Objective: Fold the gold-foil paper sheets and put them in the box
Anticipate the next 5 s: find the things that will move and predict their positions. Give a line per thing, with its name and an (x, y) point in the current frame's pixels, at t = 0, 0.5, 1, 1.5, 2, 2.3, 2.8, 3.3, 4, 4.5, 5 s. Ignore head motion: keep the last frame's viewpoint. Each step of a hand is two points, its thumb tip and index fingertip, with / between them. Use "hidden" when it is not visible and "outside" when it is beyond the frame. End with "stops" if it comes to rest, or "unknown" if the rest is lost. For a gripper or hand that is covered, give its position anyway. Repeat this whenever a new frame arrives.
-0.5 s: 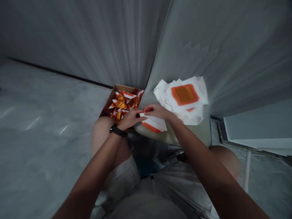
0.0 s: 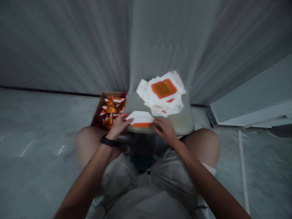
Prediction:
gold-foil paper sheet with orange and white border: (141, 119) (140, 121) (140, 121) (139, 121) (139, 121) (139, 121) (140, 123) (140, 120) (142, 121) (142, 126) (153, 134)
left hand: (135, 118)/(131, 117) (133, 120)/(129, 117) (132, 123)/(132, 121) (130, 130)/(134, 121) (128, 125)/(132, 121) (128, 125)/(133, 122) (130, 126)/(133, 124) (131, 119)/(134, 115) (139, 127)/(139, 117) (136, 126)/(137, 124) (146, 129)/(147, 129)
right hand: (155, 127)/(152, 121) (150, 124)/(148, 120) (149, 125)/(146, 119) (148, 127)/(146, 121) (149, 127)/(146, 121) (148, 127)/(146, 119) (149, 128)/(146, 126) (150, 120)/(149, 117) (146, 127)/(147, 119) (149, 128)/(148, 127) (161, 135)/(162, 135)

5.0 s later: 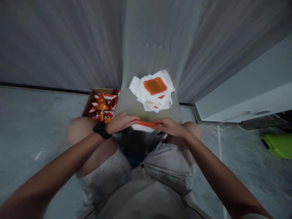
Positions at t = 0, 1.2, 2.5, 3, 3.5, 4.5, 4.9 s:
gold-foil paper sheet with orange and white border: (145, 126) (146, 96) (141, 101) (141, 101) (130, 95) hidden hidden
left hand: (138, 122)/(140, 122) (148, 99)/(146, 102) (137, 94)/(137, 102) (140, 95)/(139, 101) (126, 90)/(126, 95) (112, 78)/(116, 86) (138, 88)/(138, 92)
right hand: (152, 126)/(153, 126) (146, 98)/(145, 98) (145, 100)/(146, 106) (145, 95)/(147, 103) (144, 97)/(143, 107) (158, 89)/(157, 95) (166, 86)/(169, 87)

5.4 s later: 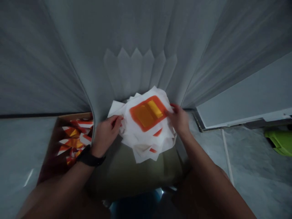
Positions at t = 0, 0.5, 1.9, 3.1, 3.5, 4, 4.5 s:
gold-foil paper sheet with orange and white border: (148, 113) (117, 136) (117, 178) (130, 174) (123, 175) (126, 170) (125, 181)
left hand: (121, 118)/(122, 121) (110, 153)/(87, 133) (111, 198)/(115, 181) (118, 191)/(125, 178) (120, 193)/(121, 172) (118, 180)/(118, 163) (114, 199)/(117, 189)
right hand: (166, 110)/(170, 104) (142, 176)/(132, 171) (126, 197)/(123, 184) (139, 168)/(137, 161) (127, 193)/(129, 171) (133, 176)/(138, 162) (137, 190)/(134, 186)

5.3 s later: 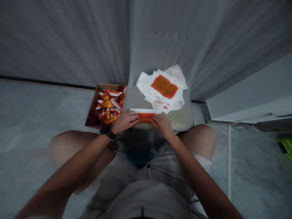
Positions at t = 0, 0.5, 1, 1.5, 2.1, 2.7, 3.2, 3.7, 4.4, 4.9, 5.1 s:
gold-foil paper sheet with orange and white border: (145, 116) (145, 116) (146, 117) (143, 118) (141, 117) (147, 115) (147, 115) (152, 112) (154, 113) (152, 115) (148, 116)
left hand: (140, 120)/(141, 119) (141, 130)/(146, 122) (141, 128)/(143, 117) (141, 124)/(141, 126) (142, 119)/(138, 118) (147, 116)/(142, 117) (147, 117)/(143, 117) (151, 116)/(147, 116) (152, 112)/(151, 111) unknown
right hand: (150, 120)/(150, 121) (149, 123)/(144, 116) (151, 126)/(154, 115) (145, 131)/(151, 122) (149, 114)/(150, 113) (158, 112)/(153, 110) (156, 113)/(154, 111) (159, 117)/(155, 117) (163, 110)/(153, 113) (148, 121)/(144, 118) (147, 119)/(144, 117)

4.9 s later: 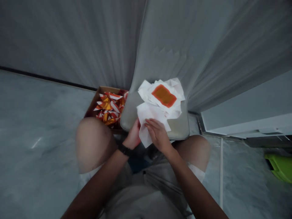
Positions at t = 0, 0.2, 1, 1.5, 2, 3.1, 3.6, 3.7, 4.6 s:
gold-foil paper sheet with orange and white border: (151, 122) (148, 123) (140, 119) (137, 121) (136, 122) (136, 126) (135, 125) (138, 127) (146, 132)
right hand: (148, 127)/(143, 124) (146, 125)/(143, 123) (145, 123)/(143, 118) (145, 117)/(141, 117) (143, 117)/(142, 113) (138, 115)/(137, 113) (140, 112)/(141, 111) (140, 113)/(140, 113) (143, 120)/(143, 121)

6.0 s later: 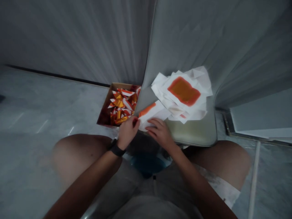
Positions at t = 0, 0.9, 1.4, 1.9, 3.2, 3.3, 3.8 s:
left hand: (139, 120)/(138, 121) (140, 125)/(139, 125) (142, 132)/(148, 126) (145, 136)/(147, 124) (142, 103)/(141, 106) (142, 103)/(141, 105) (141, 102)/(140, 101)
right hand: (148, 130)/(145, 129) (148, 123)/(149, 125) (148, 124)/(150, 120) (153, 136)/(151, 127) (154, 106)/(151, 104) (152, 105)/(152, 104) (151, 106)/(149, 103)

